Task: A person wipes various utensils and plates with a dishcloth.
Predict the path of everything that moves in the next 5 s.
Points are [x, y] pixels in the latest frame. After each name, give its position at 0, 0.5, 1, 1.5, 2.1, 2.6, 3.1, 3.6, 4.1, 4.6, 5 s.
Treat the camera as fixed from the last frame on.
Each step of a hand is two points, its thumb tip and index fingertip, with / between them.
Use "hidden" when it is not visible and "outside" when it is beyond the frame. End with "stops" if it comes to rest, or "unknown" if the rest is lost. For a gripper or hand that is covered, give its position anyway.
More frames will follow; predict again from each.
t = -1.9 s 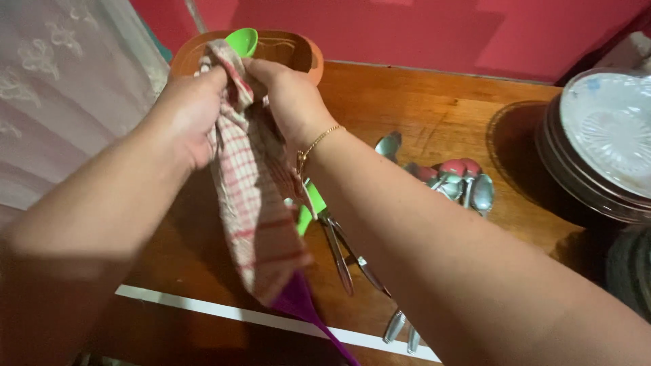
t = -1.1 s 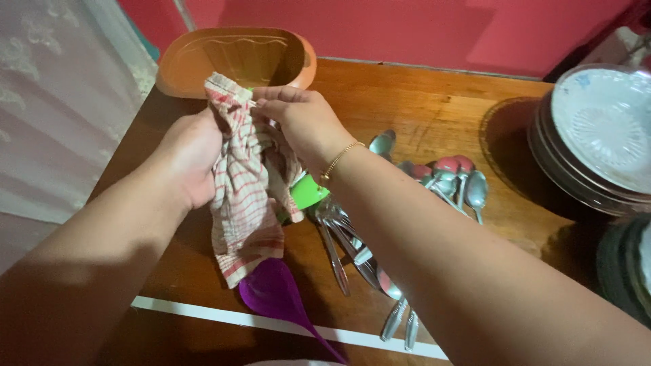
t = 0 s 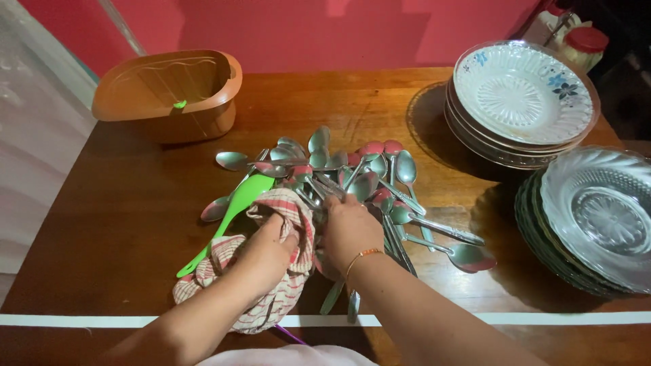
red and white checked dishcloth: [267, 259] [264, 251] [233, 223] [228, 162] [245, 147] [252, 137] [277, 159] [261, 170] [252, 162] [259, 161] [264, 169]
bunch of metal spoons: hidden hidden [299, 167] [328, 163] [319, 156] [282, 163] [273, 160] [272, 172] [272, 158] [296, 154] [298, 160]
left hand: [297, 241]/[290, 221] [276, 225]/[276, 206] [230, 167]/[239, 164] [159, 111]/[184, 97] [165, 108]/[205, 85] [236, 138]/[225, 95] [264, 151]/[272, 133] [212, 132]/[238, 133] [234, 112]/[242, 117] [247, 143]/[252, 132] [262, 128]/[262, 117]
right hand: [335, 233]/[330, 209] [326, 211]/[331, 204] [306, 185]/[311, 173] [348, 149]/[323, 141] [319, 160]/[311, 172] [285, 187]/[273, 206] [291, 184]/[284, 199] [296, 182]/[274, 206] [296, 179]/[276, 207] [302, 166]/[288, 194] [322, 165]/[318, 197]

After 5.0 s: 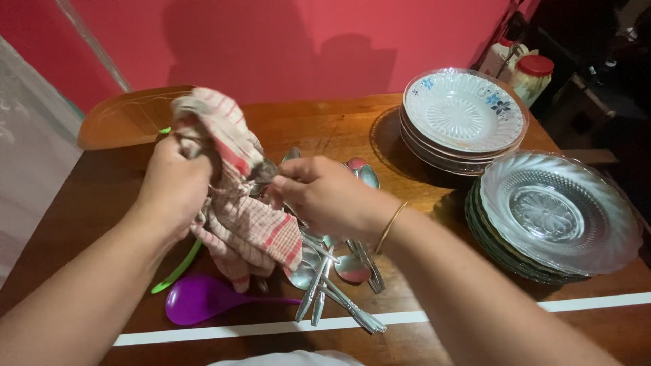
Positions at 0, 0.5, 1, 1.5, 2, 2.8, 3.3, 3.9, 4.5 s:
red and white checked dishcloth: [234, 188] [249, 214] [254, 231] [258, 200] [257, 197] [253, 193] [253, 208] [253, 196] [261, 196]
bunch of metal spoons: [261, 178] [288, 194] [279, 206] [261, 164] [252, 141] [245, 147] [283, 190] [251, 171] [250, 136]
left hand: [230, 152]/[231, 143] [253, 212]/[261, 206] [247, 249]/[264, 248] [240, 167]/[244, 169] [268, 172]/[267, 174] [255, 167]/[260, 170] [260, 195]/[257, 185] [227, 149]/[249, 170] [269, 168]/[273, 166]
right hand: [278, 180]/[276, 207] [304, 202]/[302, 220] [299, 219]/[291, 227] [279, 179]/[280, 191] [273, 180]/[269, 196] [269, 174]/[266, 194] [308, 196]/[309, 213] [264, 185]/[267, 200] [251, 189]/[251, 196]

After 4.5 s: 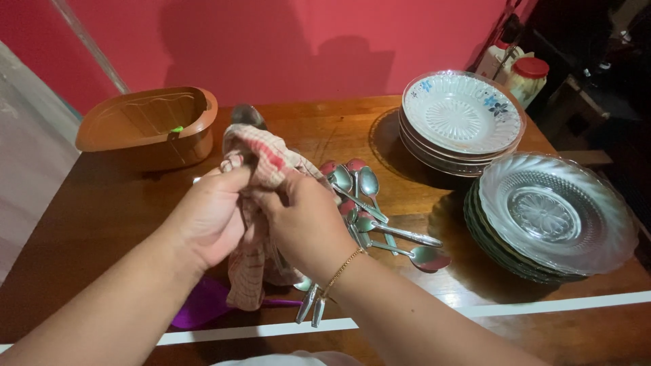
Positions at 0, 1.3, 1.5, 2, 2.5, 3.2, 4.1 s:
red and white checked dishcloth: [259, 198] [287, 235] [278, 210] [272, 221] [247, 203] [240, 204] [247, 214]
bunch of metal spoons: [249, 137] [302, 168] [269, 200] [320, 159] [254, 183] [258, 194] [270, 202]
left hand: [268, 170]/[272, 168] [298, 195]/[307, 217] [290, 171]/[301, 182] [249, 178]/[280, 190] [244, 157]/[252, 154] [220, 179]/[231, 180] [238, 189]/[240, 184]
right hand: [251, 191]/[250, 198] [321, 122]/[318, 123] [298, 120]/[296, 118] [339, 125]/[315, 147] [257, 189]/[248, 211] [261, 197]/[262, 221] [274, 198]/[274, 225]

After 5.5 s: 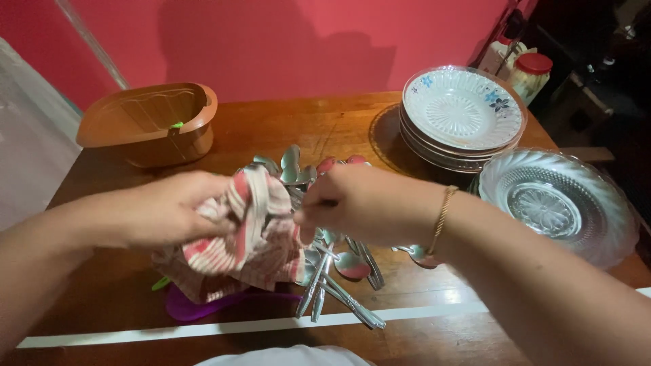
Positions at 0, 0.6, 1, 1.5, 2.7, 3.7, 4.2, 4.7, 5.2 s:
red and white checked dishcloth: [244, 234] [253, 253] [246, 195] [252, 196] [295, 221] [295, 232] [253, 228] [233, 227] [204, 241]
bunch of metal spoons: [297, 211] [283, 214] [271, 184] [252, 206] [306, 144] [296, 183] [263, 156] [244, 147] [213, 139]
left hand: [223, 231]/[248, 228] [245, 256]/[260, 259] [250, 141]/[243, 144] [262, 169]/[266, 179] [295, 206]/[311, 200] [292, 196]/[307, 200] [246, 195]/[266, 196] [225, 189]/[246, 192] [197, 188]/[208, 211]
right hand: [307, 217]/[310, 241] [301, 237]/[307, 249] [268, 197]/[269, 231] [249, 211]/[244, 238] [312, 136]/[308, 140] [295, 148]/[301, 166] [273, 130]/[268, 137] [254, 122]/[250, 122] [209, 178]/[204, 189]

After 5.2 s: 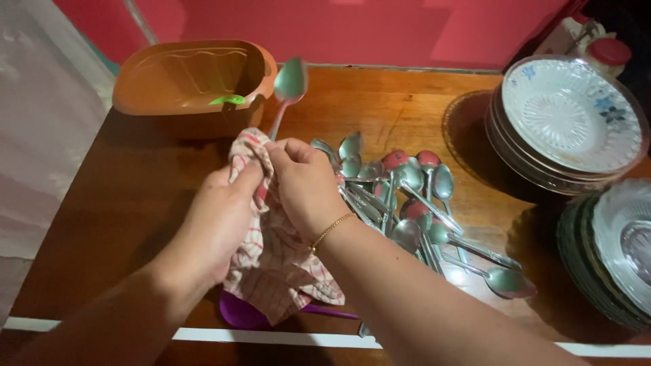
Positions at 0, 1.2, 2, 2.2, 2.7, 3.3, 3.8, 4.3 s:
red and white checked dishcloth: [270, 234] [249, 215] [337, 253] [330, 254] [319, 255] [332, 225] [324, 202] [326, 178]
second bunch of metal spoons: hidden hidden hidden hidden [365, 179] [372, 173] [387, 161] [353, 194]
left hand: [265, 169]/[276, 198] [242, 168]/[252, 194] [343, 216]/[349, 224] [341, 219]/[346, 226] [335, 219]/[334, 222] [350, 176]/[347, 179] [307, 143]/[330, 146] [331, 125]/[324, 130]
right hand: [268, 152]/[260, 164] [250, 177]/[254, 168] [383, 199]/[393, 200] [372, 183]/[383, 174] [373, 185]/[368, 172] [385, 182]/[382, 177] [400, 121]/[400, 103] [334, 211]/[324, 184]

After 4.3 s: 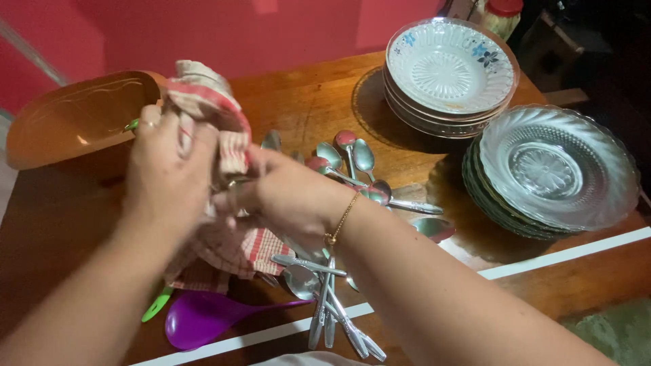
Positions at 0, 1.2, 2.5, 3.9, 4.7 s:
red and white checked dishcloth: [219, 178] [204, 186] [209, 190] [226, 193] [223, 189]
second bunch of metal spoons: [239, 185] [214, 175] [224, 179] [246, 178] [243, 164]
left hand: [205, 129]/[204, 135] [172, 114]/[199, 125] [204, 130]/[207, 139] [207, 155]/[216, 166] [218, 130]/[222, 144]
right hand: [223, 205]/[209, 183] [222, 173]/[205, 145] [224, 190]/[221, 187] [257, 185]/[257, 189] [254, 182]/[252, 186]

